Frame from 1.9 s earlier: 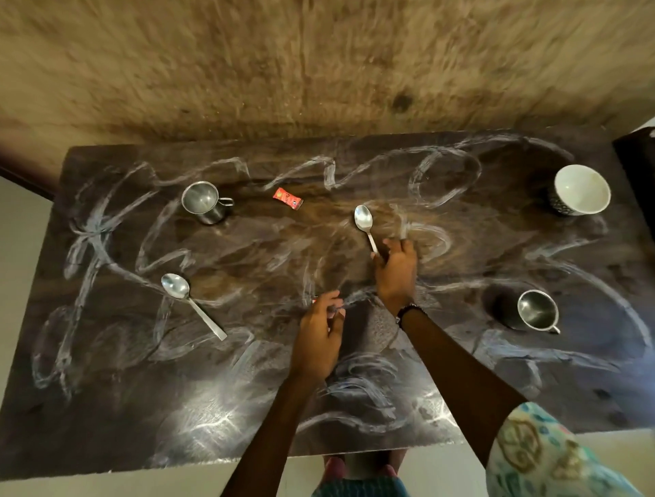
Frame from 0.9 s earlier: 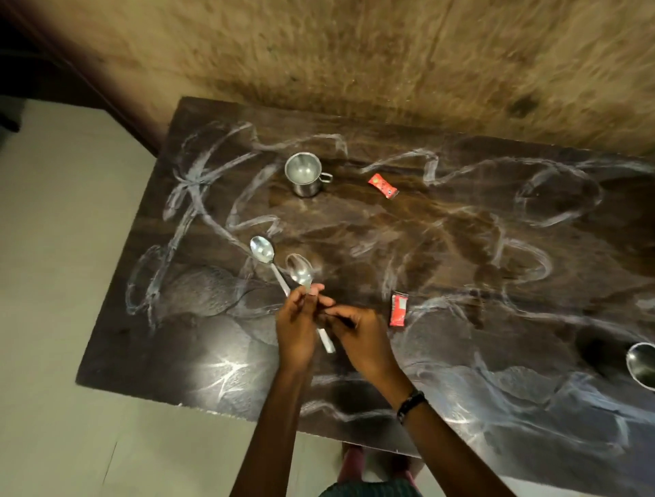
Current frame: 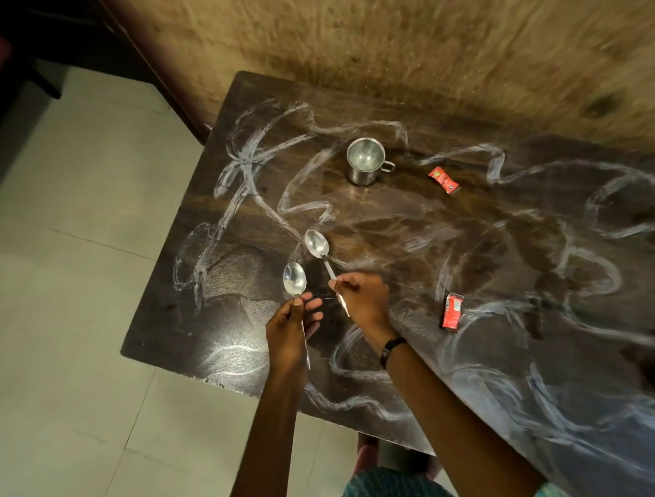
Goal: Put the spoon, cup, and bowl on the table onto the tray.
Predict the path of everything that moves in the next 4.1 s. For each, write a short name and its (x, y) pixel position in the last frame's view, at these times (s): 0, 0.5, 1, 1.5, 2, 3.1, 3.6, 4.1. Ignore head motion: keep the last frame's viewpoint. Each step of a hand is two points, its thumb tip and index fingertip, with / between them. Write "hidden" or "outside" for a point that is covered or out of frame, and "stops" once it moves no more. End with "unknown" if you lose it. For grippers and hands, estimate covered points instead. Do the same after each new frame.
steel spoon: (301, 310) (408, 307) (608, 321) outside outside outside outside outside
steel spoon: (329, 268) (410, 307) (593, 317) outside outside outside outside outside
left hand: (301, 299)/(311, 293) (403, 304)/(420, 296) (590, 319)/(618, 323) outside outside outside outside outside
right hand: (332, 280)/(334, 280) (406, 334)/(411, 324) (592, 356)/(582, 339) outside outside outside outside outside

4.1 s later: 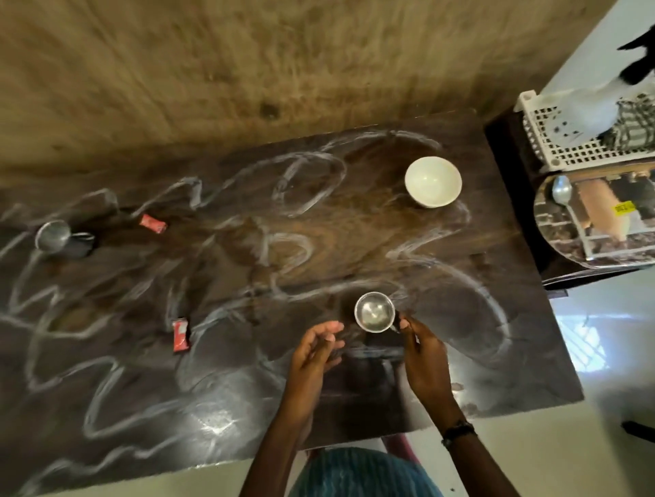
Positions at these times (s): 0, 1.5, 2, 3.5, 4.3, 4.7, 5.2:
steel cup with handle: (375, 313) (188, 292) (191, 291) (516, 256) outside outside outside
steel cup with handle: (57, 239) (57, 239) (57, 239) (449, 266) (627, 190) (619, 185) (624, 184)
left hand: (333, 336)/(342, 327) (86, 280)/(83, 267) (90, 231)/(95, 224) (452, 280)/(457, 278) (620, 209)/(625, 208) (621, 194)/(606, 195) (602, 194)/(593, 186)
right hand: (405, 322)/(395, 315) (203, 307)/(204, 299) (206, 310)/(207, 302) (525, 286)/(530, 272) outside outside outside

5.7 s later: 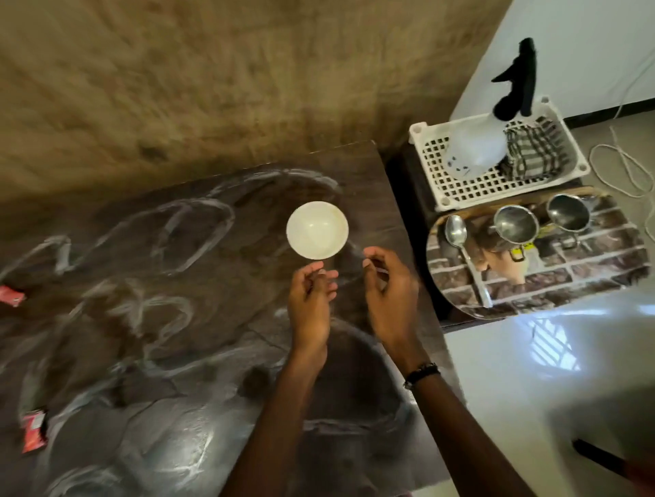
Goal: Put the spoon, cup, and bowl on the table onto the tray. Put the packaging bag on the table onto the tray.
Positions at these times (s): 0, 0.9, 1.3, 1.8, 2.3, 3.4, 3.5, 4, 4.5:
white bowl: (317, 231) (365, 285) (576, 284) (628, 223) (598, 211) stops
small red packet: (34, 430) (34, 430) (34, 430) (34, 430) (34, 430) (34, 430) (34, 430) (24, 430) (14, 429)
left hand: (323, 272)/(325, 263) (329, 290)/(328, 274) (546, 292)/(547, 272) (563, 296)/(553, 278) (555, 284)/(544, 267) (265, 337)/(268, 316) (207, 355)/(213, 332) (5, 426)/outside (26, 419)/(20, 419)
right hand: (369, 261)/(366, 247) (377, 302)/(378, 293) (584, 312)/(587, 294) (643, 246)/(627, 244) (621, 228)/(608, 233) (292, 314)/(280, 329) (225, 330)/(216, 345) (57, 394)/(47, 412) (12, 360)/(6, 368)

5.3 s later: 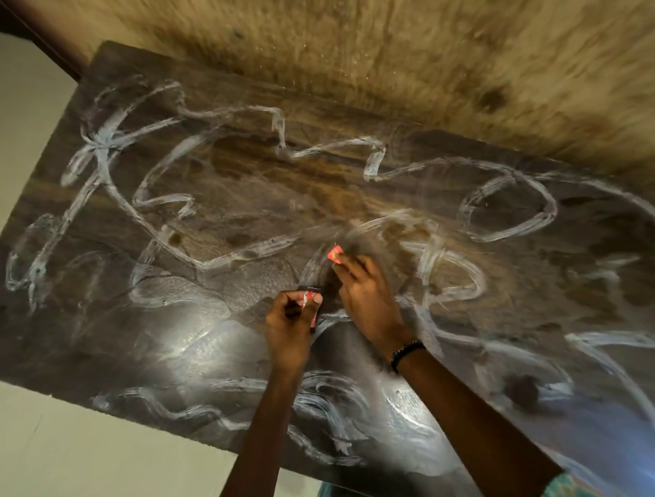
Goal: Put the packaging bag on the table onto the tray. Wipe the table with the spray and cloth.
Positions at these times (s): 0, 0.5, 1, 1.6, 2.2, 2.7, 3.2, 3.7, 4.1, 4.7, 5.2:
small red packet: (311, 305) (450, 346) outside outside outside outside outside outside hidden hidden hidden
small red packet: (336, 255) (487, 337) outside outside outside outside outside outside outside hidden hidden
white spray bottle with black nozzle: outside outside outside outside outside outside outside outside outside (402, 462) outside
checkered cloth: outside outside outside outside outside outside outside outside outside (500, 389) (290, 375)
left hand: (318, 296)/(310, 297) (453, 343)/(445, 334) outside outside outside outside outside outside outside (461, 445)/(466, 418) (218, 478)/(210, 453)
right hand: (346, 290)/(335, 265) (495, 350)/(501, 341) outside outside outside outside outside outside outside (510, 406)/(474, 363) (272, 390)/(265, 365)

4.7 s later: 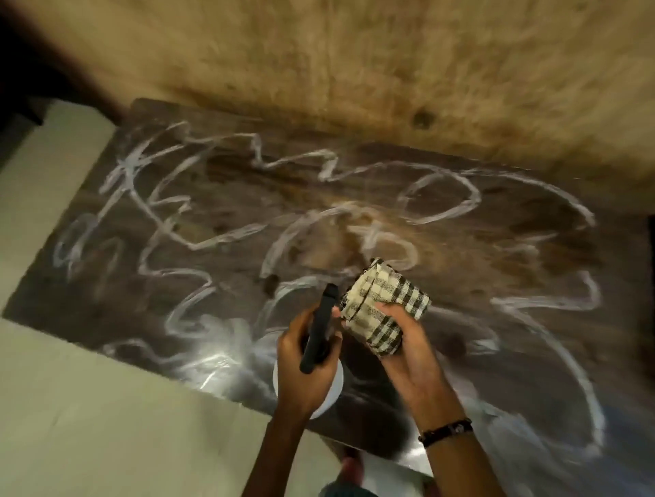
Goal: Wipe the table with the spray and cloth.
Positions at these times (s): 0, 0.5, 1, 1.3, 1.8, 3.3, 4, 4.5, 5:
white spray bottle with black nozzle: (311, 367) (163, 409) (99, 380) (68, 386) (41, 393) outside outside outside outside
checkered cloth: (382, 305) (230, 304) (146, 280) (106, 273) (86, 283) (64, 317) (35, 289) (44, 292) (76, 300)
left hand: (339, 334)/(337, 309) (169, 362)/(166, 346) (95, 339)/(88, 329) (61, 337)/(53, 333) (41, 343)/(31, 351) outside outside outside (0, 307)/(1, 308)
right hand: (375, 306)/(365, 289) (216, 309)/(215, 297) (128, 284)/(140, 277) (72, 274)/(114, 271) (60, 285)/(94, 279) (31, 341)/(63, 303) (3, 309)/(23, 276) (21, 312)/(34, 282) (57, 316)/(73, 286)

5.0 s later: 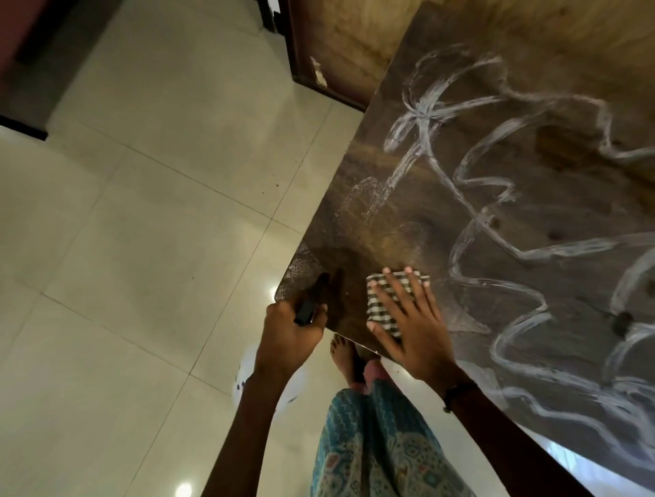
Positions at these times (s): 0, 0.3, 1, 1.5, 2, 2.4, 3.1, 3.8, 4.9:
white spray bottle with black nozzle: (283, 350) (316, 341) (298, 320) (288, 319) (296, 305) (334, 284) (346, 260) (317, 244) (341, 209)
checkered cloth: (395, 303) (407, 293) (410, 278) (340, 273) (329, 227) (439, 233) (446, 227) (355, 211) (433, 178)
left hand: (322, 303)/(316, 302) (360, 292)/(350, 285) (340, 271)/(328, 277) (326, 268)/(318, 277) (336, 253)/(327, 260) (384, 237)/(372, 241) (397, 216)/(377, 225) (373, 199)/(358, 194) (401, 173)/(386, 178)
right hand: (372, 319)/(376, 279) (381, 307)/(391, 269) (387, 291)/(396, 257) (332, 299)/(326, 266) (318, 255)/(313, 221) (418, 247)/(426, 213) (421, 238)/(434, 204) (340, 236)/(340, 206) (408, 184)/(426, 156)

